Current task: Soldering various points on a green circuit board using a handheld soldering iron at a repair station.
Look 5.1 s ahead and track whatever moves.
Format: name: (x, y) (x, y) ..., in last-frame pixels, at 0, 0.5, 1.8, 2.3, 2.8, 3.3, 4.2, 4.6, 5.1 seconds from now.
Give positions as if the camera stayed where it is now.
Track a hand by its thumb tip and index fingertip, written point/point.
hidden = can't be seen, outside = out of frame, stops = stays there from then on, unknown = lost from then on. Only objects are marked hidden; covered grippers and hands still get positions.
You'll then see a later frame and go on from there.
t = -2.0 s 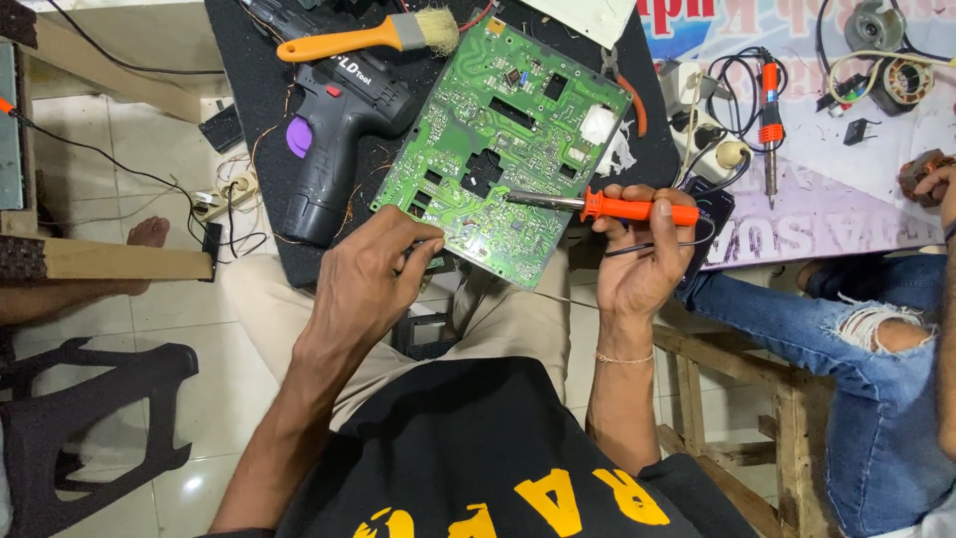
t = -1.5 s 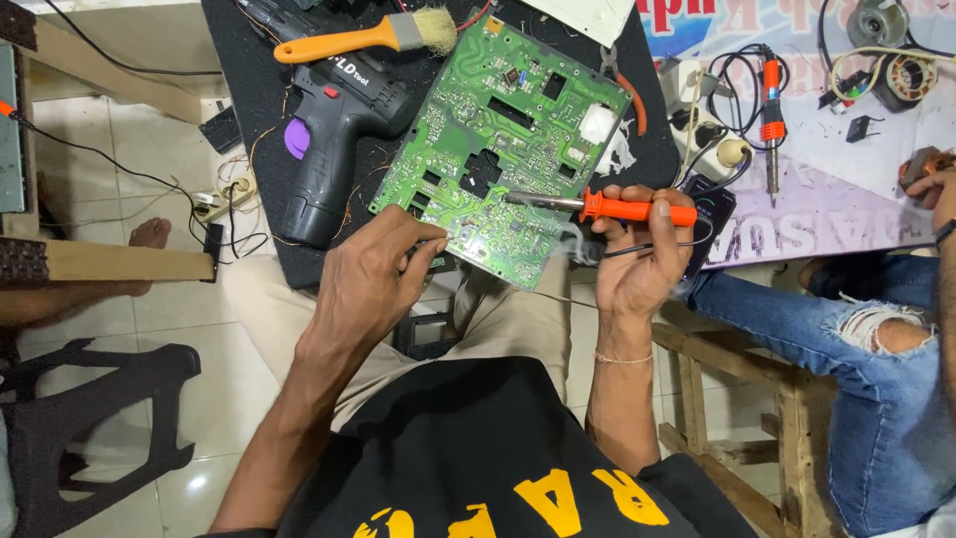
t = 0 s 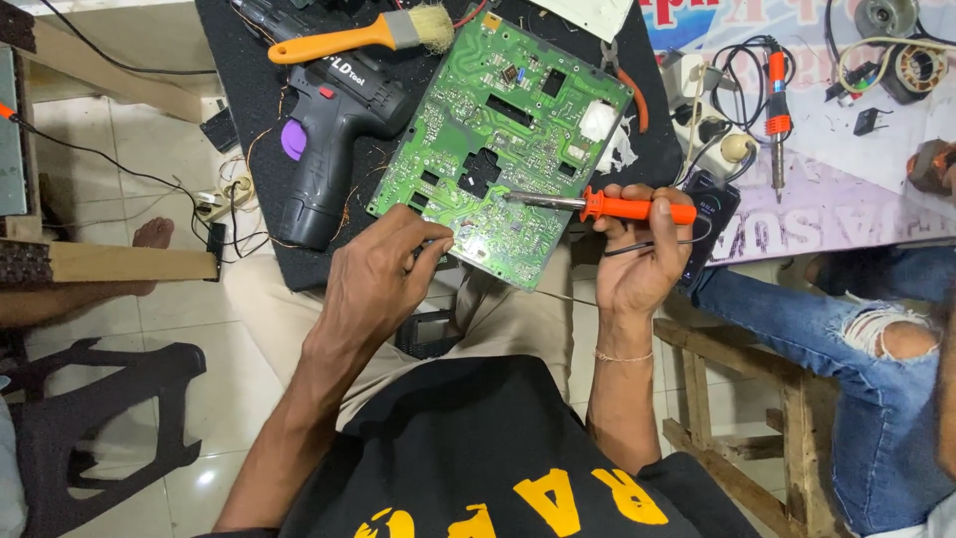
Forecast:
thin solder wire: (460, 230) (462, 231) (463, 230) (463, 229) (464, 226) (463, 229) (462, 228) (455, 225) (441, 220)
left hand: (442, 242)/(451, 238) (444, 243)/(451, 242) (446, 242)/(454, 239) (446, 240)/(454, 236) (448, 238)/(455, 234) (447, 241)/(453, 237) (445, 242)/(450, 236) (439, 238)/(446, 229) (423, 231)/(427, 227)

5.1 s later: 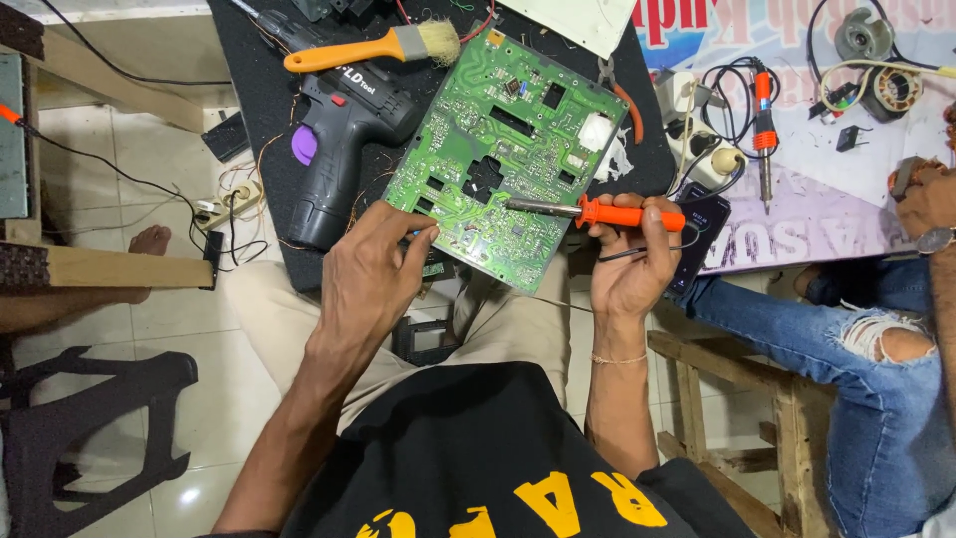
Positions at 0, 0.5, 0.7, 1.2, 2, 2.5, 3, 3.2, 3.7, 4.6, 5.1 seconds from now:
thin solder wire: (447, 221) (454, 215) (456, 212) (455, 213) (458, 212) (464, 219) (473, 225) (472, 227) (458, 235) stops
left hand: (429, 231)/(434, 228) (438, 222)/(439, 221) (441, 221)/(443, 221) (440, 220)/(440, 219) (443, 220)/(441, 218) (448, 230)/(449, 225) (457, 239)/(462, 236) (458, 242)/(463, 238) (442, 249)/(449, 241) stops

